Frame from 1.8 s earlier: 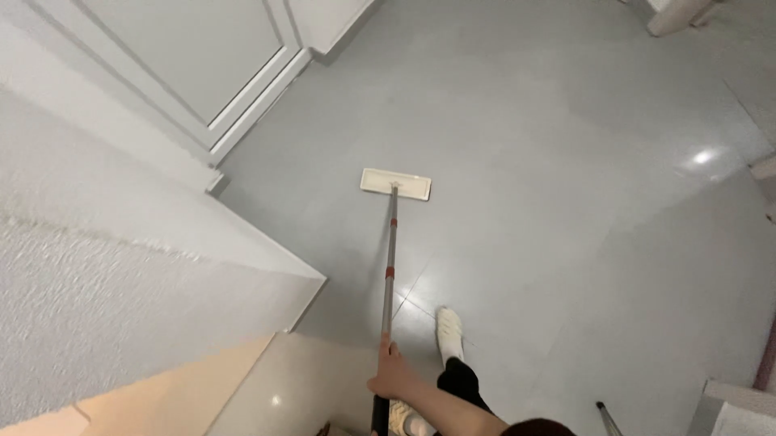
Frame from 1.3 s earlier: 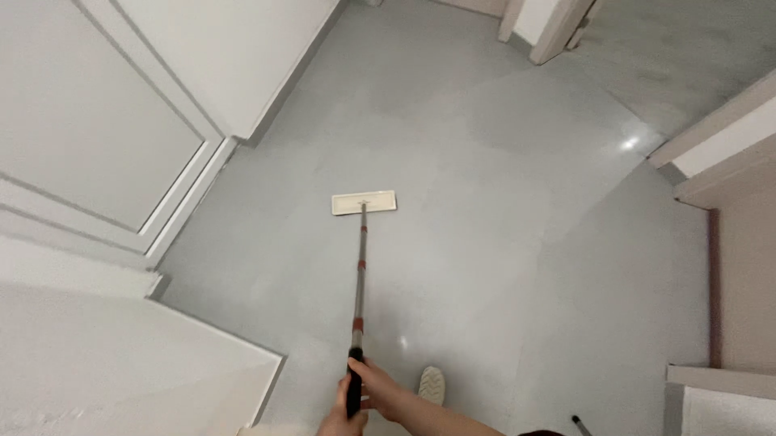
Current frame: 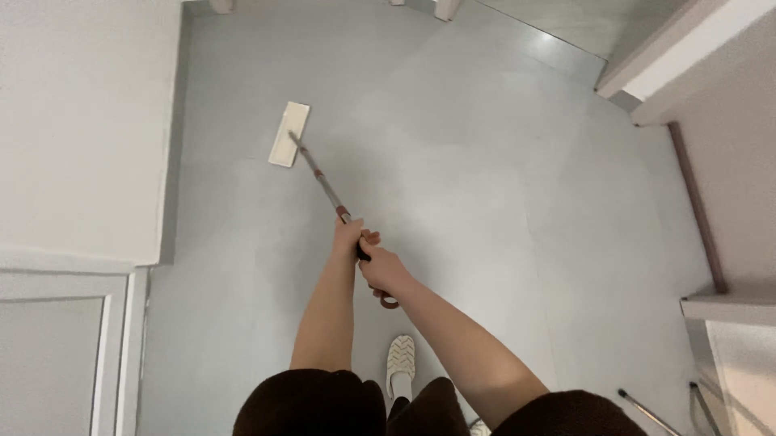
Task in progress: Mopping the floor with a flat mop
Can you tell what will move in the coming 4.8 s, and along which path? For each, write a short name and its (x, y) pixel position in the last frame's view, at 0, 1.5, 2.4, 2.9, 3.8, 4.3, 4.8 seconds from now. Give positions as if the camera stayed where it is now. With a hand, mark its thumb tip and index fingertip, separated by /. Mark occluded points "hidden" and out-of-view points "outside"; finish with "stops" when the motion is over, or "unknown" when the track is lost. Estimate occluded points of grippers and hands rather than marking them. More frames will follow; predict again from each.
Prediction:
flat mop with metal pole: (319, 174) (530, 218) (576, 202) (577, 302) (658, 189) (662, 267) (657, 343)
left hand: (374, 225)/(352, 221) (524, 280)/(507, 263) (547, 260)/(546, 255) (571, 393)/(558, 366) (600, 242)/(598, 223) (612, 329)/(606, 306) (633, 426)/(615, 393)
right hand: (363, 269)/(362, 246) (547, 360)/(548, 341) (568, 341)/(570, 318) outside (650, 304)/(641, 293) (668, 428)/(656, 410) outside

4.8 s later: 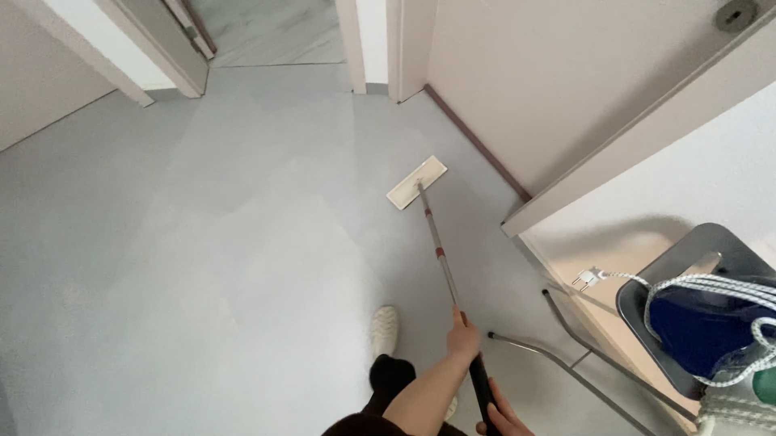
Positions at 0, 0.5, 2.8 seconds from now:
flat mop with metal pole: (439, 252) (432, 216) (383, 293)
left hand: (465, 323)/(450, 307) (446, 279)/(439, 266) (408, 369)/(390, 345)
right hand: (491, 406)/(492, 383) (453, 329)/(457, 314) unknown

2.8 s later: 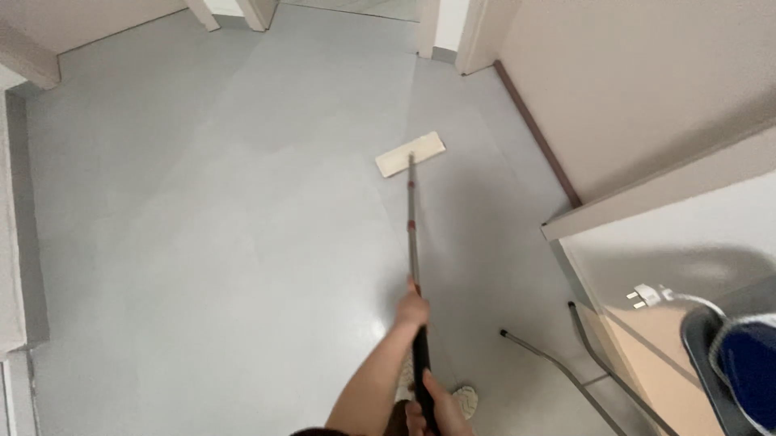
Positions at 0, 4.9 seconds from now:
flat mop with metal pole: (411, 225) (259, 415)
left hand: (422, 301)/(408, 277) (341, 406)/(320, 417)

